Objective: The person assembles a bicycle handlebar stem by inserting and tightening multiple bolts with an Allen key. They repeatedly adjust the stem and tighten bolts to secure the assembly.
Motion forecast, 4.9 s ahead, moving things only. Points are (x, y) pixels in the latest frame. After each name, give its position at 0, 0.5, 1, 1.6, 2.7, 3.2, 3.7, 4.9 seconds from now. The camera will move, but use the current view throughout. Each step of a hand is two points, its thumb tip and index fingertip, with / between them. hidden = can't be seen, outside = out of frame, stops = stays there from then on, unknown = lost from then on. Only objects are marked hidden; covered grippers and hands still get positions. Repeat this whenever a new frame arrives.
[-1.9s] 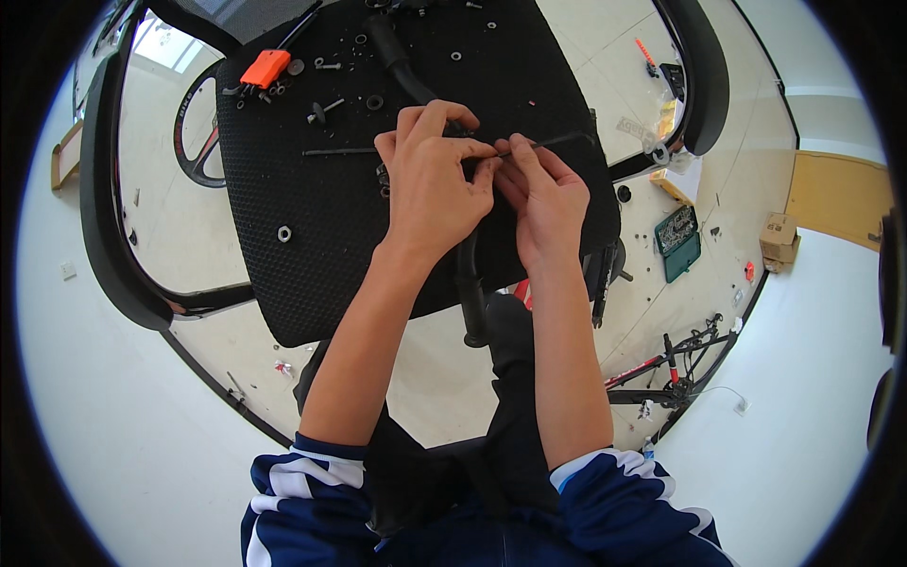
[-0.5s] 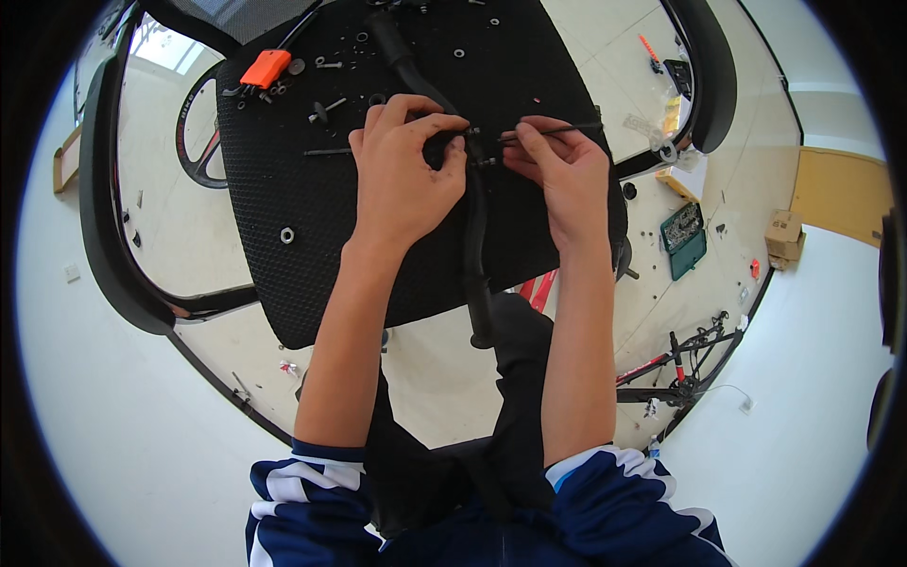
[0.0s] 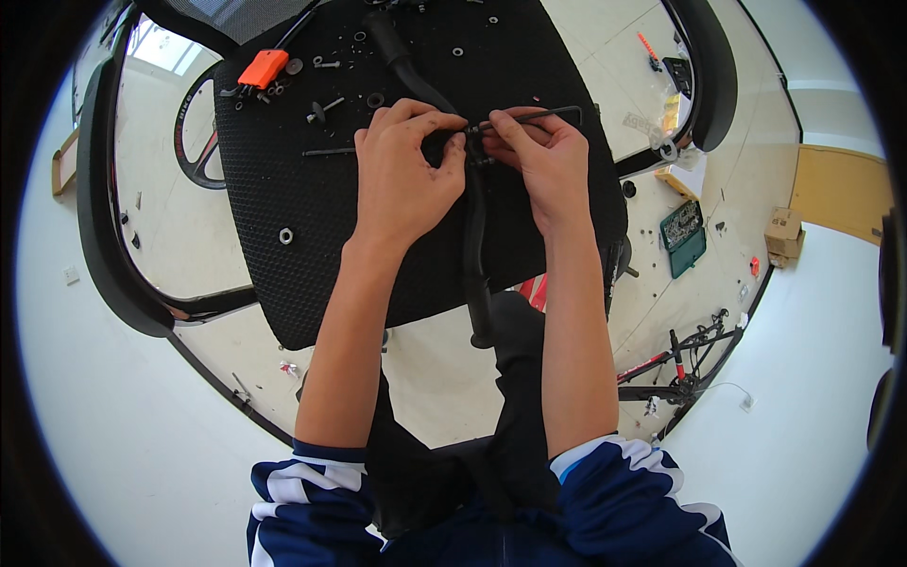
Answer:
black Allen key: (536, 116) (536, 112) (532, 113) (527, 105) (529, 123) (536, 143) (534, 125) (536, 124)
black bicycle handlebar: (473, 177) (474, 202) (469, 194) (473, 212) (472, 211) (469, 206) (469, 211) (471, 201)
black handlebar stem: (439, 147) (441, 143) (442, 138) hidden hidden (457, 139) hidden hidden
left hand: (457, 141)/(458, 127) (478, 135)/(480, 112) (476, 136)/(472, 109) (478, 135)/(476, 123) stops
right hand: (493, 115)/(495, 113) (498, 117)/(506, 101) (507, 105)/(495, 105) (509, 108)/(507, 102) (520, 111)/(510, 108) (520, 109)/(507, 110) (514, 118)/(498, 115) (512, 116)/(502, 120)

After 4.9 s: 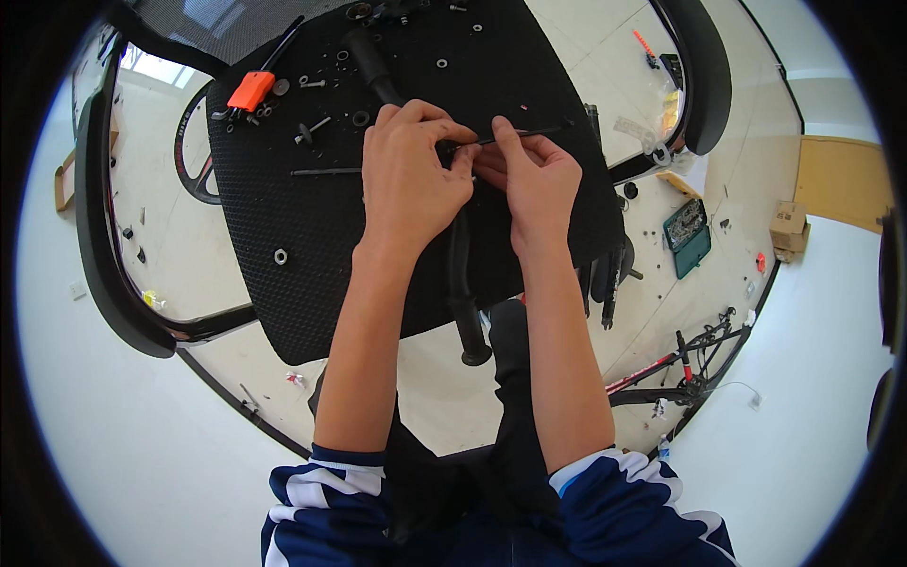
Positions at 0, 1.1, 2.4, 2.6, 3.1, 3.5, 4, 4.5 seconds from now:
black Allen key: (524, 133) (518, 133) (490, 152) (486, 156) (475, 131) (488, 126) (476, 126) (503, 110)
black bicycle handlebar: (461, 215) (462, 214) (450, 177) (449, 173) (440, 159) (417, 172) (359, 203) (363, 239)
black handlebar stem: hidden hidden (418, 183) (418, 181) (398, 176) (394, 183) (400, 196) (411, 188)
black stem faceplate: hidden hidden (457, 162) (459, 161) (442, 153) (419, 169) (349, 206) (359, 198)
left hand: (462, 151)/(464, 137) (460, 150)/(456, 136) (431, 203)/(417, 157) (426, 204)/(418, 160) (423, 195)/(411, 147) (443, 204)/(431, 142) (334, 237)/(347, 158) (404, 217)/(400, 178)
right hand: (500, 126)/(491, 131) (507, 115)/(501, 117) (460, 177)/(473, 167) (449, 186)/(469, 154) (470, 135)/(464, 138) (467, 149)/(451, 139) (476, 132)/(453, 144) (502, 117)/(477, 122)

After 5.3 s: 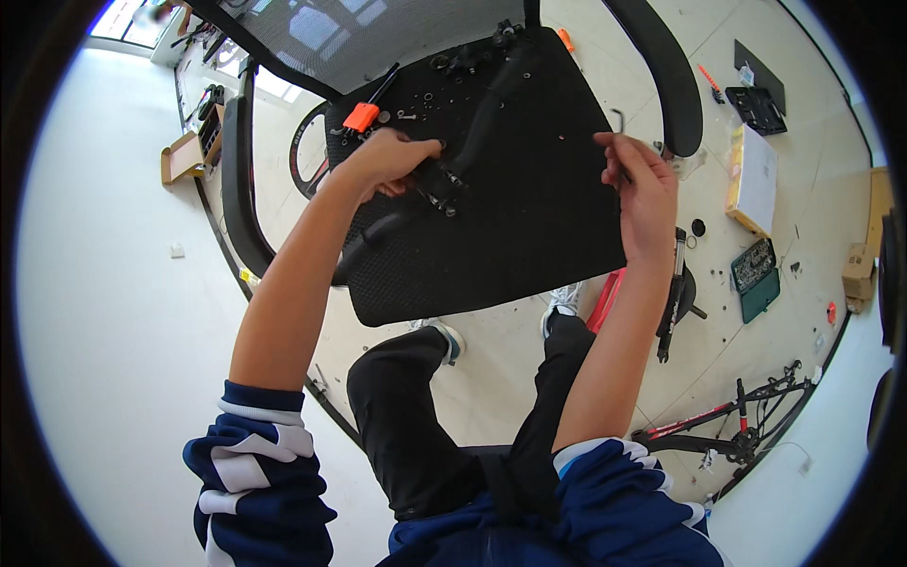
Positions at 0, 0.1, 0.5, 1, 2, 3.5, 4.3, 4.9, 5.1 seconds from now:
black Allen key: (622, 135) (601, 139) (527, 175) (523, 182) (536, 188) (530, 176) (522, 177) stops
black bicycle handlebar: (445, 184) (460, 187) (477, 201) (478, 214) (469, 252) (464, 264) (467, 246) stops
black handlebar stem: (428, 176) (439, 182) (458, 197) (455, 214) (418, 212) (417, 217) (411, 222) (407, 226) (405, 227)
black stem faceplate: (452, 196) (470, 191) (485, 204) (485, 214) hidden hidden hidden hidden hidden
left hand: (440, 150)/(420, 163) (444, 159)/(431, 180) (450, 170)/(424, 181) (441, 193)/(417, 215) (498, 199)/(502, 188) (491, 194)/(500, 181) (485, 197)/(487, 185) stops
right hand: (619, 135)/(600, 131) (596, 141)/(581, 144) (537, 154)/(527, 168) (532, 163)/(522, 175) (540, 176)/(532, 183) (524, 173)/(522, 165) (525, 160)/(522, 157) (521, 172)/(530, 151) (520, 165)/(531, 152)

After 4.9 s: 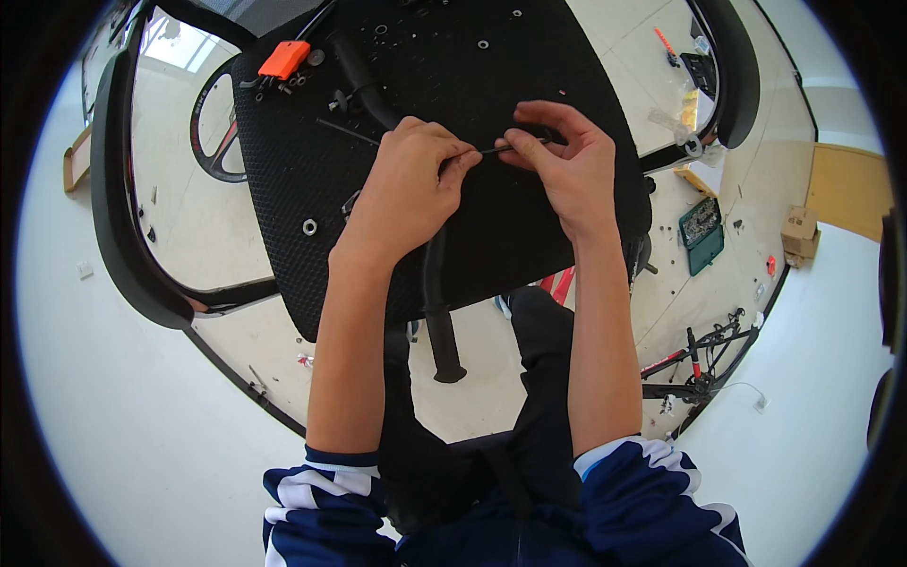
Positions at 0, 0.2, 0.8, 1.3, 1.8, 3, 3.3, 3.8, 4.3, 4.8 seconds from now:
black bicycle handlebar: (437, 241) (437, 234) (438, 232) (438, 218) (437, 209) (437, 253) (432, 268) stops
black handlebar stem: (353, 206) (350, 207) (389, 182) (423, 162) (408, 159) (352, 205) stops
small black bolt: hidden hidden hidden hidden (463, 149) (446, 125) stops
left hand: (468, 160)/(472, 146) (468, 163)/(466, 149) (460, 162)/(456, 146) (455, 166)/(446, 145) (443, 158)/(437, 141) (458, 187)/(456, 170) (469, 184)/(463, 174) (473, 188)/(466, 174) (470, 188)/(468, 172) (466, 184)/(468, 166)
right hand: (511, 130)/(518, 105) (512, 122)/(521, 105) (504, 117)/(491, 106) (495, 129)/(489, 124) (526, 127)/(528, 120) (510, 147)/(503, 144) (511, 148)/(501, 141) (566, 135)/(537, 137) (536, 137)/(526, 128) (517, 145)/(505, 142)

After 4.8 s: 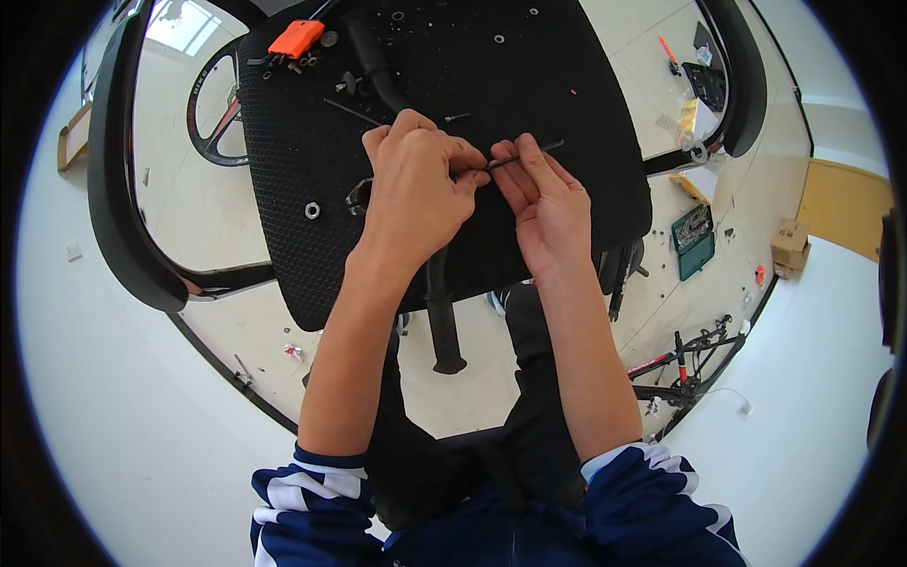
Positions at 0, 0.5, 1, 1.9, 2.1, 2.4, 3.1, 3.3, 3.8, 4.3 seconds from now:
black Allen key: (524, 153) (513, 142) (517, 156) (526, 112) stops
black bicycle handlebar: (437, 258) (434, 259) (439, 245) (447, 157) (450, 161) (446, 163) (438, 169) (434, 170) (421, 175) (444, 172)
black handlebar stem: (360, 196) (353, 198) (370, 185) (404, 161) (414, 166) (412, 168) (399, 171) (394, 173) (380, 179) (329, 177)
black stem faceplate: hidden hidden hidden (456, 151) (456, 153) (454, 155) (442, 163) (439, 164) (427, 167) (457, 153)
left hand: (474, 176)/(477, 158) (464, 175)/(462, 163) (453, 184)/(453, 162) (439, 173)/(420, 121) (447, 189)/(434, 132) (450, 189)/(437, 138) (429, 195)/(418, 152) (429, 199)/(418, 154) (409, 202)/(400, 158) (358, 192)/(326, 135)
right hand: (527, 141)/(514, 137) (518, 129)/(504, 119) (527, 130)/(520, 116) (525, 136)/(532, 112) (483, 178)/(474, 160) (479, 176)/(474, 166) (462, 150)/(450, 137) (459, 153)/(446, 139) (469, 136)/(471, 117) (423, 180)/(461, 141)

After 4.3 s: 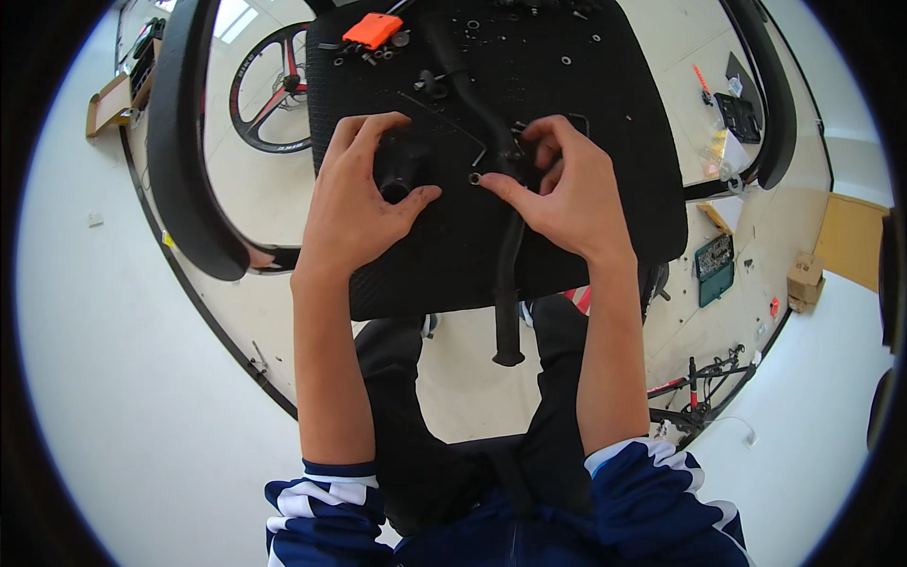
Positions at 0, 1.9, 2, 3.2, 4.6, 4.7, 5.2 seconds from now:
black bicycle handlebar: (513, 177) (431, 218) (431, 216) (501, 168) (600, 287) (598, 287) hidden
black handlebar stem: (401, 167) (461, 153) stops
black stem faceplate: (524, 162) (552, 139) (549, 141) (545, 139) (545, 139) (545, 139) (551, 147)
left hand: (428, 186)/(404, 126) (311, 119)/(351, 199) (311, 113)/(351, 192) (310, 79)/(371, 91) (530, 180)/(531, 169) (543, 184)/(543, 169) (491, 176)/(439, 138)
right hand: (493, 182)/(529, 150) (582, 116)/(530, 112) (584, 114)/(531, 112) (541, 222)/(571, 213) (586, 305)/(589, 308) (595, 302)/(598, 300) (551, 164)/(568, 119)

